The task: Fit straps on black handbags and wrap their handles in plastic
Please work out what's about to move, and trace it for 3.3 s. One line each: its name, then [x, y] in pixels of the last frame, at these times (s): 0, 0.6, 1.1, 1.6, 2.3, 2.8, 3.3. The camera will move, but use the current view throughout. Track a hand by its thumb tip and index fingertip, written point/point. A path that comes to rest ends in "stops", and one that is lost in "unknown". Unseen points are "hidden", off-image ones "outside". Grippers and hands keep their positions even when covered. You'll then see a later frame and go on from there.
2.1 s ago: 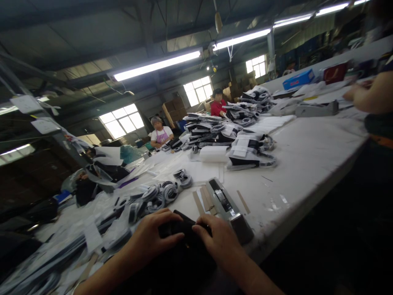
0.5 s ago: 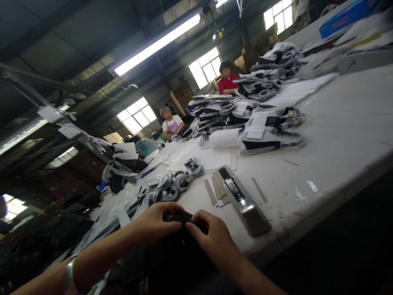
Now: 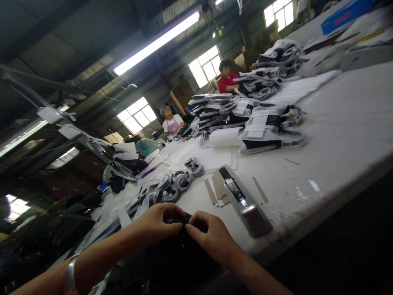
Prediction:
black handbag with gold clasp: [169, 265] [168, 268] [168, 271] [161, 262] stops
black strap in plastic sleeve: [185, 219] [183, 219] [182, 221] [179, 216] [129, 214] [122, 182] [85, 275]
left hand: [181, 226]/[187, 219] [180, 230]/[183, 215] [181, 232]/[186, 219] [166, 208]/[170, 186] [121, 219]/[127, 195] [79, 223]/[93, 222] [30, 219]/[24, 198]
right hand: [189, 226]/[190, 231] [188, 227]/[190, 230] [190, 229]/[191, 227] [190, 218]/[186, 211] [103, 232]/[127, 227] [114, 171]/[133, 188] outside/[57, 227]

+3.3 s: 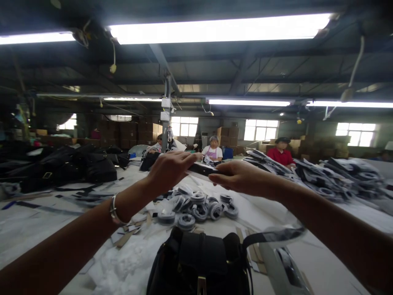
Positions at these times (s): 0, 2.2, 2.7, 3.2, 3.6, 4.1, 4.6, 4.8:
black handbag with gold clasp: [200, 265] [200, 265] [200, 265] [200, 265] [200, 265] [201, 271] [199, 273] [196, 270]
black strap in plastic sleeve: [270, 236] [229, 243] [230, 247] [239, 244] [239, 209] [248, 240] [257, 244] [262, 246]
left hand: [187, 167]/[199, 157] [146, 255]/[145, 258] [118, 292]/[138, 280] [124, 278]/[143, 268] [155, 190]/[156, 188] [176, 250]/[182, 230] [171, 228]/[176, 220] [174, 221]/[178, 211]

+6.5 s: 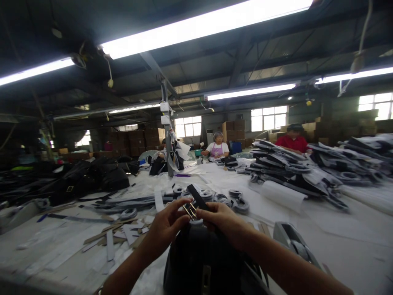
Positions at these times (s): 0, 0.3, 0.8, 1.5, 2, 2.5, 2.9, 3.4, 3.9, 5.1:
black handbag with gold clasp: [206, 262] [204, 264] [201, 262] [205, 269] [209, 279] [213, 270] [213, 276] [217, 268] [218, 269] [213, 275]
black strap in plastic sleeve: [236, 250] [241, 253] [263, 245] [270, 244] [237, 247] [264, 233] [240, 232] [254, 233] [261, 235] [236, 225]
left hand: [191, 217]/[192, 201] [191, 226]/[198, 211] [183, 211]/[185, 202] [202, 216]/[204, 208] [220, 232]/[226, 226] [223, 236]/[227, 220] [225, 238]/[229, 228] [226, 237]/[229, 229] [228, 241]/[231, 232] [221, 237]/[223, 222]
right hand: [194, 210]/[198, 218] [198, 205]/[199, 216] [205, 218]/[207, 230] [189, 212]/[190, 197] [252, 168]/[235, 172] [220, 224]/[217, 222] [250, 207]/[245, 209] [239, 222]/[235, 218] [243, 224]/[237, 224] [230, 207]/[228, 203]

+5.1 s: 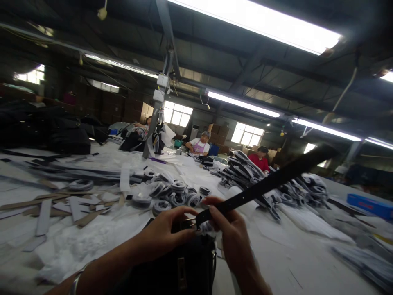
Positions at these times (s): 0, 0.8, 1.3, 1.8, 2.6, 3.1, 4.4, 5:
black handbag with gold clasp: [179, 266] [173, 260] [175, 261] [170, 258] [158, 262] [158, 262] [166, 269] [167, 270]
black strap in plastic sleeve: [212, 221] [212, 226] [203, 229] [190, 214] [175, 207] [191, 229] [206, 205] [205, 203]
left hand: [194, 230]/[198, 215] [179, 220]/[177, 206] [181, 230]/[184, 213] [161, 215]/[163, 210] [92, 194]/[94, 190] [155, 183]/[155, 173] [156, 244]/[157, 222] [157, 250]/[162, 225]
right hand: [212, 204]/[210, 199] [204, 214]/[208, 230] [185, 220]/[194, 227] [178, 224]/[177, 208] [180, 212]/[176, 206] [159, 182]/[159, 187] [169, 233]/[172, 245] [166, 232]/[170, 239]

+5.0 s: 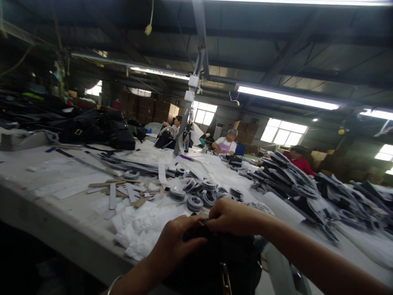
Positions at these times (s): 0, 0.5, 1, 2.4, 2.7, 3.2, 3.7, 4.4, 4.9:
black handbag with gold clasp: [215, 264] [214, 265] [211, 262] [213, 252] stops
black strap in plastic sleeve: [252, 206] [247, 204] [251, 205] [253, 205] [242, 214] [243, 210] [254, 195] [263, 202] [265, 203]
left hand: [204, 243]/[206, 220] [201, 238]/[201, 210] [195, 236]/[205, 210] [152, 221]/[154, 213] [219, 208]/[221, 206] [233, 209]/[230, 215] [244, 187]/[244, 201] [260, 192]/[250, 210] [263, 203]/[256, 201]
right hand: [213, 227]/[216, 235] [212, 227]/[219, 237] [209, 224]/[216, 235] [216, 216]/[204, 204] [238, 226]/[223, 196] [241, 224]/[241, 210] [255, 198]/[250, 190] [220, 211]/[207, 211] [232, 212]/[214, 212]

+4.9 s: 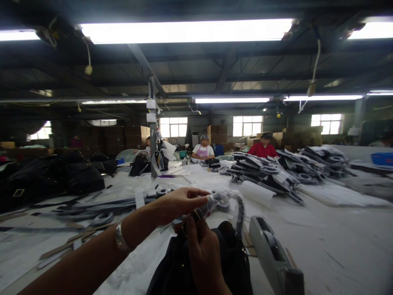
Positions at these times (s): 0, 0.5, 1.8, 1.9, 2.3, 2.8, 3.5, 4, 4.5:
black handbag with gold clasp: [200, 264] [200, 264] [206, 270] [207, 272] [206, 278] [203, 287] [218, 258] [220, 261] [222, 264]
black strap in plastic sleeve: [216, 197] [222, 194] [218, 190] [217, 191] [216, 193] [217, 196] [218, 186] [220, 188] [228, 192]
left hand: [210, 199]/[212, 199] [215, 206]/[215, 199] [201, 225]/[199, 204] [198, 227]/[197, 207] [191, 243]/[194, 227] [193, 234]/[196, 220] [196, 239]/[195, 234] [192, 227]/[197, 226] [196, 228]/[198, 232]
right hand: [190, 218]/[180, 224] [206, 211]/[186, 225] [189, 228]/[179, 237] [186, 232]/[178, 235] [179, 252]/[188, 220] [187, 234]/[192, 221] [209, 218]/[210, 213] [201, 239]/[200, 232] [200, 238]/[199, 247]

